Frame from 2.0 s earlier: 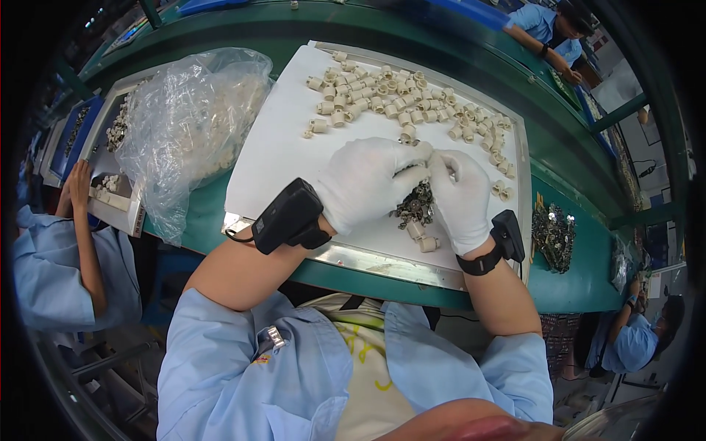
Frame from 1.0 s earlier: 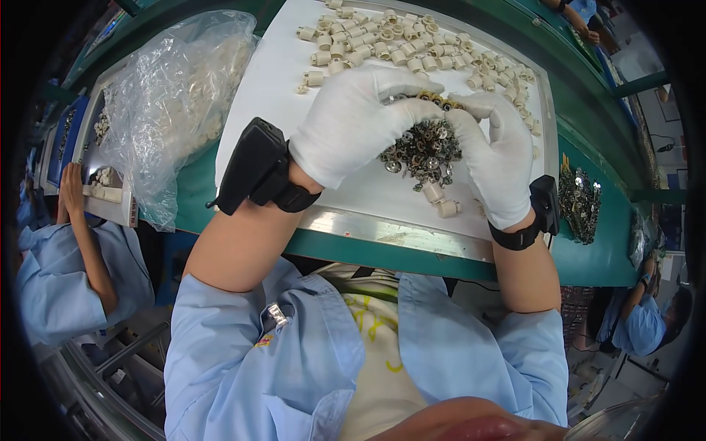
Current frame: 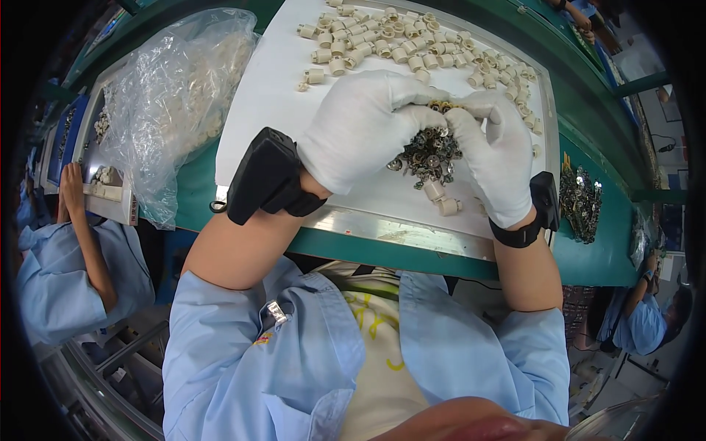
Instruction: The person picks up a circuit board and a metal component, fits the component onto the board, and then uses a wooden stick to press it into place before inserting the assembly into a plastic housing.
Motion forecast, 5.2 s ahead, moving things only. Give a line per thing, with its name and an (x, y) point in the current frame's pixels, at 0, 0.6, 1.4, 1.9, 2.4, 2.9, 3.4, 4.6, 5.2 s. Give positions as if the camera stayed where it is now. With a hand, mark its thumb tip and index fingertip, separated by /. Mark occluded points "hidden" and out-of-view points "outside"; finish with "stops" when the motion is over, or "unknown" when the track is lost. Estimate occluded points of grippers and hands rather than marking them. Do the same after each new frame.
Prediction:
yellow circuit board edge strip: (440, 105) (442, 98) (444, 105) (434, 85) (452, 118) (434, 104) (442, 76) (452, 116) (461, 100)
left hand: (435, 117)/(441, 101) (430, 107)/(439, 93) (426, 116)/(433, 103) (426, 99)/(439, 76) (410, 114)/(417, 97) (402, 122)/(395, 108) (418, 76)/(409, 58) (427, 93)/(440, 83) (437, 120)/(437, 100)
right hand: (449, 118)/(455, 109) (450, 114)/(456, 97) (449, 116)/(457, 114) (446, 114)/(449, 106) (476, 99)/(474, 84) (464, 120)/(466, 116) (466, 102)/(461, 109) (466, 126)/(449, 147) (469, 110)/(446, 118)

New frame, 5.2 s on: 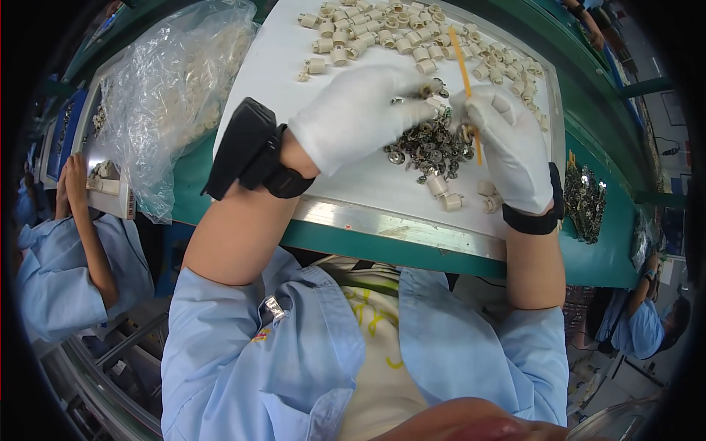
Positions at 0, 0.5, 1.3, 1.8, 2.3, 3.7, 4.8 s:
yellow circuit board edge strip: (467, 93) (447, 83) (509, 53) (538, 47) (650, 120) (556, 215) hidden
green circuit board panel with metal discs: (586, 203) (586, 203) (586, 203) (586, 203) (586, 203) (599, 197) (389, 58)
left hand: (441, 112)/(441, 92) (442, 130)/(437, 117) (431, 113)/(438, 101) (416, 70)/(409, 67) (426, 72)/(413, 63) (430, 92)/(420, 82) (392, 14)/(423, 21)
right hand: (474, 103)/(450, 111) (455, 110)/(448, 110) (500, 90)/(478, 91) (528, 74)/(515, 70) (633, 159)/(627, 147) (604, 196)/(610, 195) (446, 132)/(452, 84)

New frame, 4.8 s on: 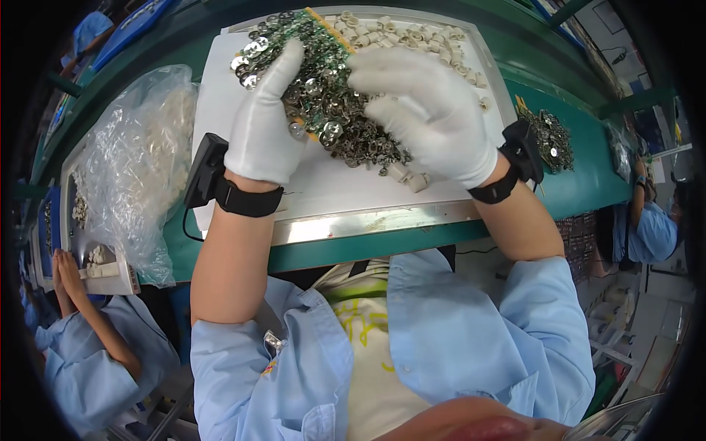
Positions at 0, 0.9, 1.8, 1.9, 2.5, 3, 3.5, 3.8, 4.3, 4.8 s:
green circuit board panel with metal discs: (307, 77) (283, 74) (283, 78) (285, 79) (285, 83) (283, 79) (283, 76) (287, 85) (339, 94) (356, 121)
yellow circuit board edge strip: (331, 31) hidden hidden hidden hidden hidden hidden hidden (384, 71) (405, 128)
pile of small round circuit boards: (364, 141) (364, 141) (364, 141) (334, 156) (322, 168) (328, 169) (336, 163) (322, 169) (329, 187) (329, 187)
left hand: (294, 41)/(325, 35) (259, 37)/(275, 26) (254, 37)/(268, 28) (253, 37)/(268, 28) (254, 39)/(269, 29) (252, 32)/(260, 23) (249, 27)/(255, 18) (261, 31)/(270, 21) (323, 55)/(352, 54) (355, 86)/(364, 88)
right hand: (375, 120)/(361, 77) (374, 114)/(359, 93) (388, 114)/(385, 111) (386, 126)/(380, 123) (361, 133)/(338, 120) (315, 140)/(306, 103) (362, 110)/(356, 97) (385, 135)/(376, 131) (388, 71)/(376, 79) (422, 62)/(403, 69)

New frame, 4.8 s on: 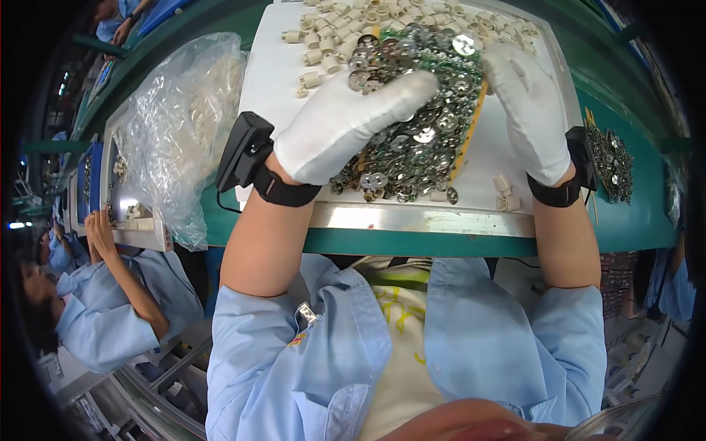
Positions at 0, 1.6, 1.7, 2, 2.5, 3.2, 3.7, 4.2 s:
green circuit board panel with metal discs: (419, 110) (457, 136) (458, 136) (462, 138) (442, 112) (432, 97) (439, 103) (412, 82)
yellow circuit board edge strip: (471, 127) (493, 171) (496, 172) (494, 175) (488, 126) (476, 101) (479, 109) (456, 79)
left hand: (424, 77)/(431, 76) (421, 71)/(447, 73) (420, 71)/(451, 76) (421, 63)/(457, 79) (396, 48)/(428, 51) (364, 30)/(419, 46) (373, 33)/(429, 49) (333, 18)/(408, 29)
right hand: (496, 57)/(474, 60) (535, 85)/(477, 64) (540, 84)/(477, 64) (543, 89)/(477, 74) (487, 94)/(479, 112) (477, 102)/(466, 106) (475, 103)/(453, 118) (447, 122)/(448, 124)

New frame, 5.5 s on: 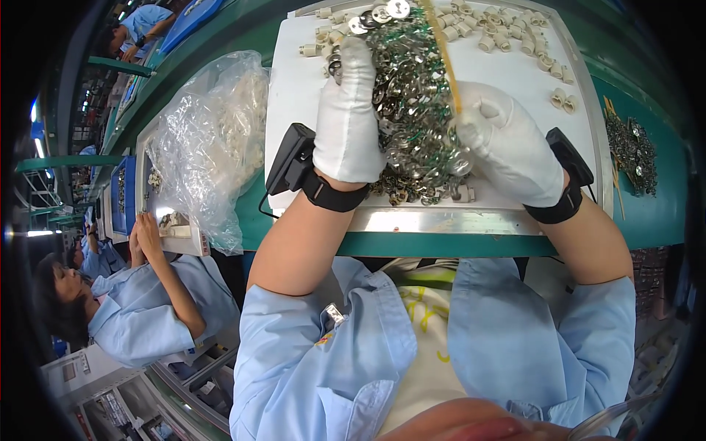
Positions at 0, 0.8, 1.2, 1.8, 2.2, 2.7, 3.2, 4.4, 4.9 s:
green circuit board panel with metal discs: (413, 94) (391, 77) (396, 81) (357, 64) (357, 64) (391, 76) (396, 79) (397, 64) (410, 84)
yellow circuit board edge strip: (449, 72) (492, 46) (474, 52) (386, 57) (468, 36) (586, 52) (640, 76) (612, 134) (612, 134)
left hand: (341, 39)/(405, 42) (354, 54)/(373, 65) (383, 61)/(356, 45) (434, 94)/(432, 84) (440, 116)/(443, 105) (426, 108)/(427, 88) (387, 74)/(353, 48) (367, 39)/(350, 29) (375, 39)/(360, 29)
right hand: (461, 121)/(441, 132) (487, 48)/(476, 60) (472, 57)/(468, 76) (451, 98)/(444, 104) (477, 75)/(460, 91) (519, 37)/(510, 34) (653, 119)/(651, 120) (404, 86)/(400, 33) (412, 87)/(417, 39)

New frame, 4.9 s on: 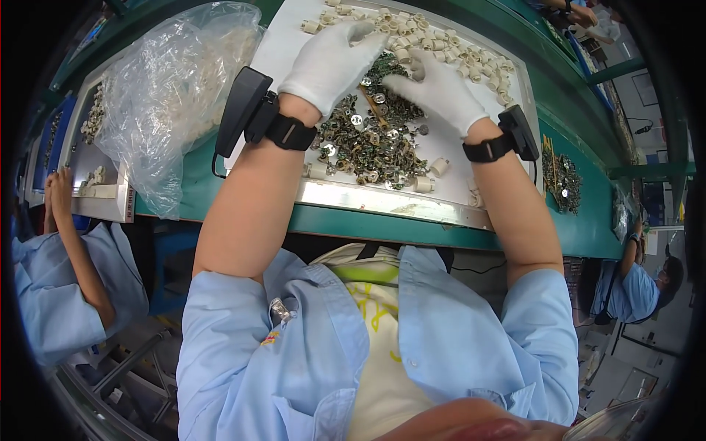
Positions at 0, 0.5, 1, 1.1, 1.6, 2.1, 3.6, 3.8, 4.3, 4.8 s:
green circuit board panel with metal discs: (388, 88) (390, 89) (468, 47) (459, 43) (433, 62) (435, 103) (417, 98) (420, 107) (404, 92) (406, 96)
left hand: (385, 39)/(367, 27) (383, 31)/(369, 25) (426, 55)/(415, 39) (442, 81)/(427, 73) (428, 50)/(424, 44) (440, 57)/(431, 44) (406, 35)/(383, 86) (406, 40)/(401, 83) (402, 21)/(406, 35) (388, 22)/(385, 68)
right hand: (389, 91)/(405, 54) (382, 85)/(400, 54) (479, 60)/(479, 46) (476, 51)/(464, 37) (518, 60)/(502, 42) (457, 88)/(451, 83) (445, 100)/(447, 112) (456, 100)/(452, 114) (424, 104)/(431, 111) (437, 103)/(426, 110)

